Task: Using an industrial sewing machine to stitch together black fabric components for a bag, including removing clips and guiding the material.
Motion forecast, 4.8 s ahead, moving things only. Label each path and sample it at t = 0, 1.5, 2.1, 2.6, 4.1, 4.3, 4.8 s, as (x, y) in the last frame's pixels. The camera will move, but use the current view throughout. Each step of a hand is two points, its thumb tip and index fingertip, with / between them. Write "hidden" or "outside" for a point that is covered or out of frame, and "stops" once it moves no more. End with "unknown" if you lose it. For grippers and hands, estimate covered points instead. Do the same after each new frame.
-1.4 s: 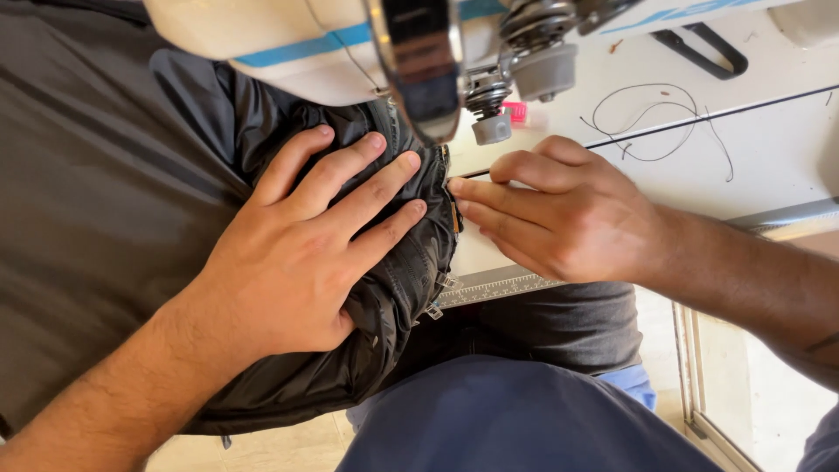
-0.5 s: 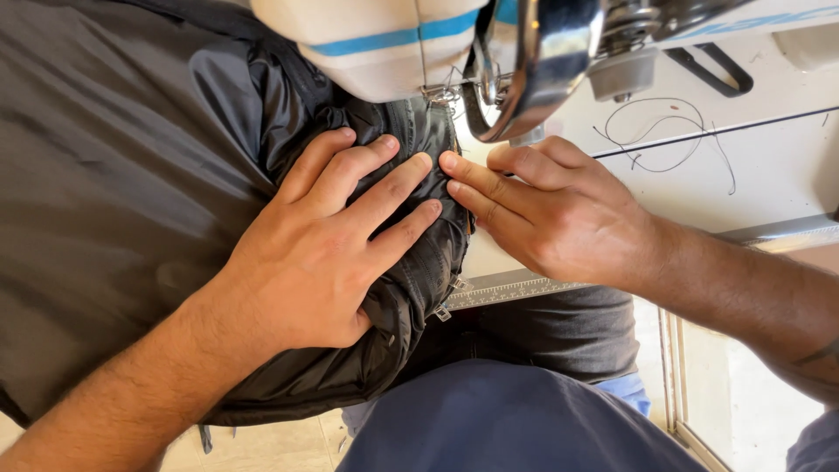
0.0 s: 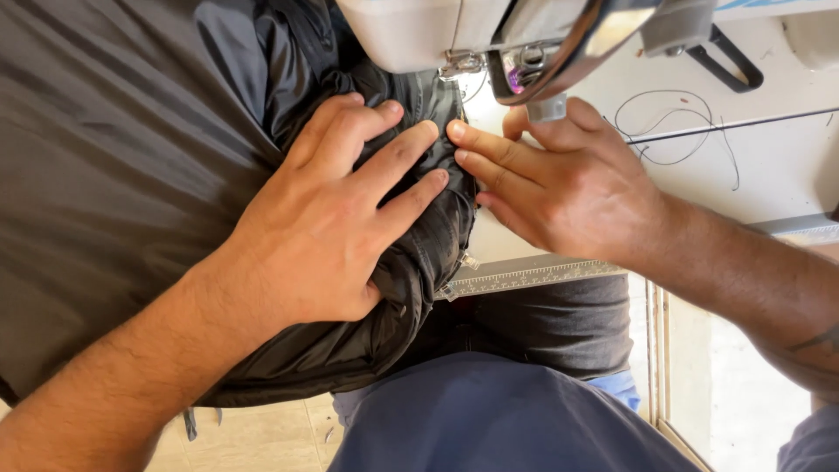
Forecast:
black fabric bag: (210, 190) (222, 181) (228, 165) (222, 166) (227, 133) (227, 130) (233, 128)
left hand: (381, 262)/(438, 173) (377, 229)/(431, 145) (366, 211)/(430, 136) (369, 210)/(433, 128) (368, 181)/(416, 115) (371, 185)/(415, 115) (380, 185)/(422, 109)
right hand: (475, 184)/(464, 150) (476, 163)/(460, 119) (477, 181)/(467, 141) (476, 178)/(467, 136) (468, 173)/(466, 140) (479, 167)/(469, 134) (483, 162)/(465, 120)

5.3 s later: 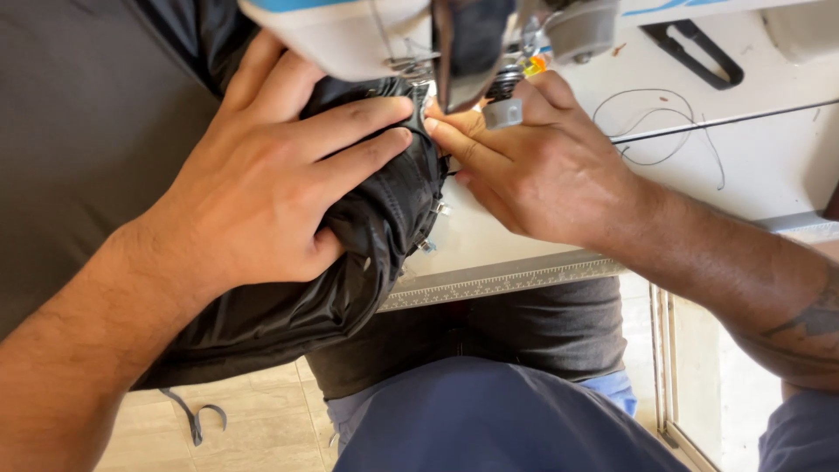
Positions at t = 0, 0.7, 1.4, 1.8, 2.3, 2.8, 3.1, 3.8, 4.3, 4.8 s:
black fabric bag: (177, 164) (169, 170) (163, 184) (163, 186) (163, 182) (167, 156) (169, 143) (168, 148) (168, 147) (156, 139)
left hand: (330, 208)/(405, 130) (329, 191)/(377, 137) (343, 204)/(381, 138) (349, 197)/(365, 136) (343, 190)/(373, 124) (418, 226)/(402, 225) (350, 178)/(349, 204) (364, 189)/(370, 192) (355, 189)/(360, 197) (329, 165)/(345, 185)
right hand: (459, 165)/(428, 121) (452, 161)/(426, 132) (455, 152)/(429, 121) (456, 146)/(426, 109) (459, 161)/(436, 134) (452, 163)/(442, 143) (459, 163)/(447, 148) (454, 154)/(453, 147) (447, 166)/(429, 148) (446, 148)/(423, 136)

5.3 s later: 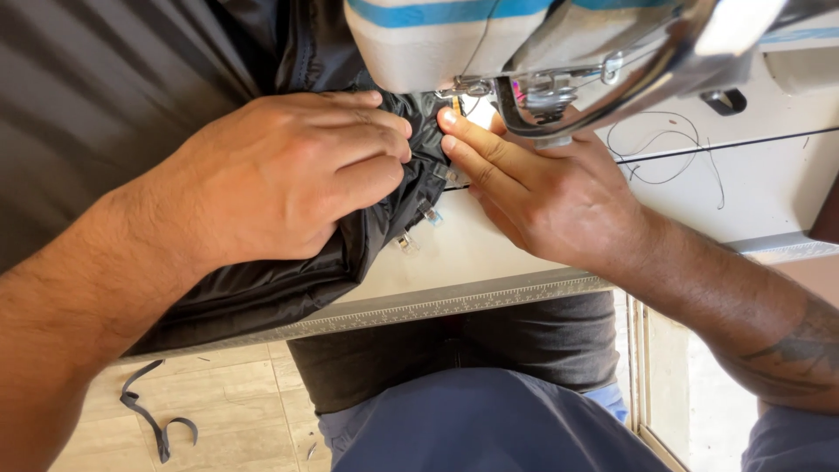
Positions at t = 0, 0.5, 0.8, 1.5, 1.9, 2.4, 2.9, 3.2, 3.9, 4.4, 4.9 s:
black fabric bag: (170, 138) (168, 134) (165, 132) (140, 136) (151, 123) (145, 124) (145, 131) (150, 123) (159, 120) (161, 117) (157, 124)
left hand: (343, 170)/(378, 177) (336, 173)/(377, 170) (334, 167)/(378, 164) (363, 160)/(436, 136) (353, 176)/(425, 145) (360, 168)/(420, 146) (350, 160)/(418, 136) (347, 152)/(418, 124) (347, 150)/(404, 121) (345, 140)/(406, 118) (350, 143)/(413, 110)
right hand: (472, 166)/(453, 136) (469, 181)/(451, 146) (466, 181)/(449, 142) (470, 195)/(456, 178) (513, 147)/(512, 133) (470, 166)/(451, 151) (461, 172)/(447, 139) (460, 186)/(446, 134) (572, 164)/(602, 110) (565, 148)/(576, 95) (564, 152)/(577, 99)

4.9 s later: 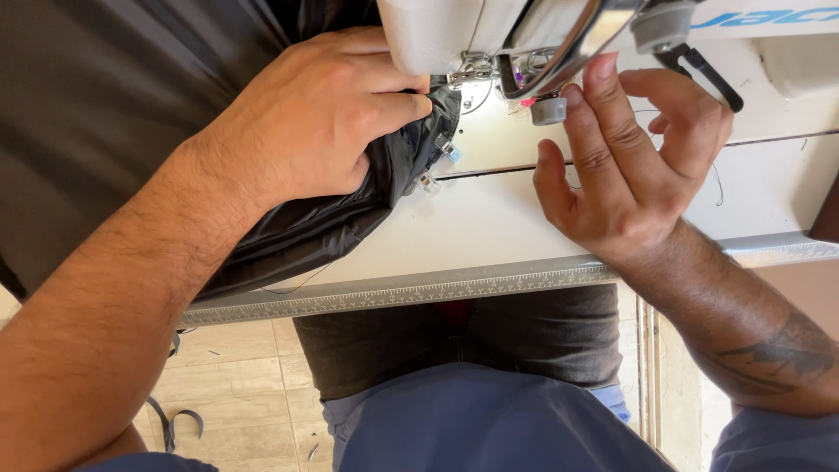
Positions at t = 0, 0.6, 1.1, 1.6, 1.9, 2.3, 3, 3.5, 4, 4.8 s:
black fabric bag: (203, 108) (159, 144) (172, 126) (170, 125) (105, 88) (113, 43) (153, 51) (147, 75) (170, 102) (174, 106)
blue sewing clip: (450, 151) (450, 151) (450, 151) (450, 151) (450, 151) (450, 151) (450, 151) (450, 151) (452, 100) (490, 106)
left hand: (368, 135)/(426, 105) (381, 148)/(411, 123) (386, 164)/(422, 159) (391, 201)/(417, 170) (361, 156)/(375, 126) (353, 148)/(421, 111) (355, 175)/(414, 122) (354, 173)/(399, 129) (365, 153)/(415, 106) (360, 121)/(419, 94)
right hand: (560, 142)/(572, 95) (467, 187)/(449, 147) (460, 193)/(444, 149) (464, 155)/(485, 186) (459, 160)/(445, 147) (461, 159)/(451, 139) (467, 157)/(457, 130) (467, 163)/(455, 128) (462, 164)/(452, 116) (454, 152)/(459, 154)

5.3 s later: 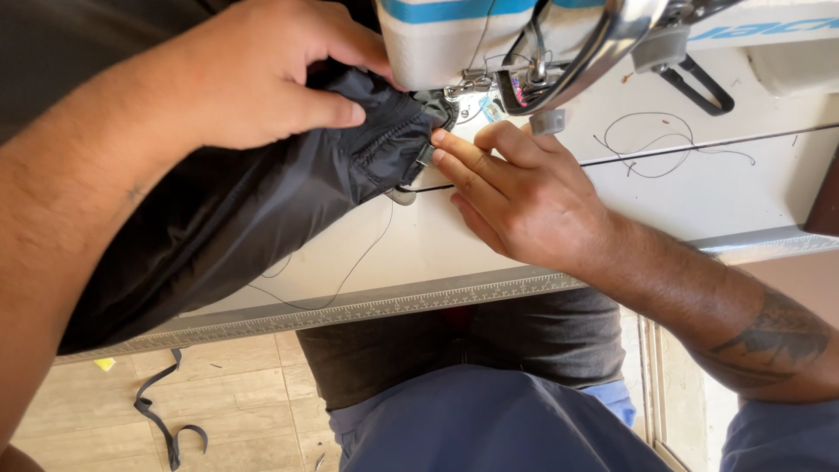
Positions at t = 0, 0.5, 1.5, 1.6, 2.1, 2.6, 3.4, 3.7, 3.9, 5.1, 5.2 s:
black fabric bag: (164, 151) (165, 149) (231, 187) (228, 196) (231, 200) (230, 200) (222, 209) (224, 214) (229, 226) (284, 184) (277, 188)
clear sewing clip: (426, 156) (426, 156) (426, 156) (466, 137) (512, 135) hidden hidden hidden hidden hidden hidden
left hand: (356, 121)/(407, 77) (359, 112)/(399, 74) (376, 157)/(418, 119) (373, 152)/(416, 117) (373, 145)/(419, 120) (362, 138)/(422, 112) (367, 141)/(421, 116) (369, 140)/(421, 115) (367, 140)/(419, 114) (423, 154)/(430, 161) (424, 156)/(425, 164)
right hand: (454, 183)/(439, 147) (457, 180)/(443, 147) (472, 171)/(470, 151) (477, 171)/(481, 164) (510, 142)/(511, 145) (475, 170)/(464, 145) (463, 183)/(460, 152) (469, 178)/(460, 146) (471, 174)/(460, 142) (528, 146)/(534, 130) (519, 132)/(522, 173)

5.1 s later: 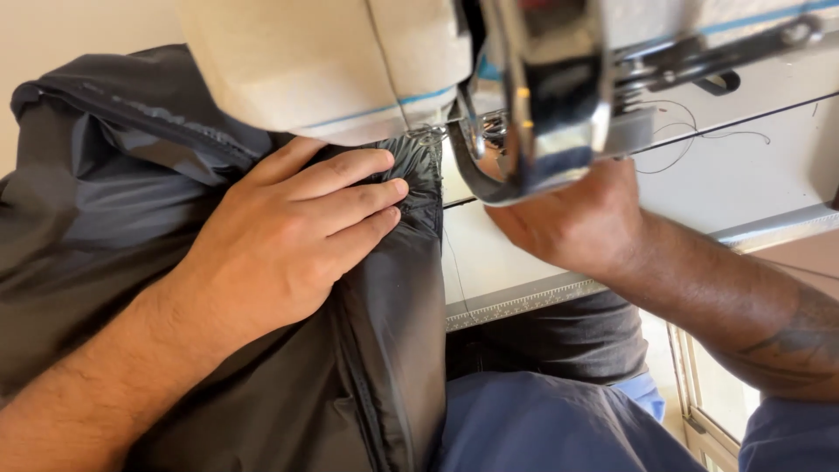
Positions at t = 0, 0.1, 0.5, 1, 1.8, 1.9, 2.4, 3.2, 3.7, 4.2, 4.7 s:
black fabric bag: (229, 275) (223, 280) (226, 284) (217, 292) (234, 312) (236, 303) (241, 288) (232, 292) (232, 289) (240, 311) (242, 302)
left hand: (379, 212)/(390, 215) (381, 214)/(386, 218) (377, 212)/(382, 222) (381, 213)/(383, 223) (372, 176)/(381, 196) (383, 190)/(415, 183) (357, 183)/(399, 189) (375, 160)/(396, 167) (362, 194)/(357, 229) (368, 206)/(388, 211) (350, 187)/(382, 176)
right hand: (502, 171)/(505, 155) (484, 165)/(496, 206) (455, 210)/(452, 206) (446, 210)/(429, 196) (444, 203)/(420, 159) (447, 210)/(428, 172) (453, 207)/(436, 193) (453, 200)/(436, 173) (455, 204)/(426, 185) (457, 191)/(432, 173) (467, 176)/(423, 157)

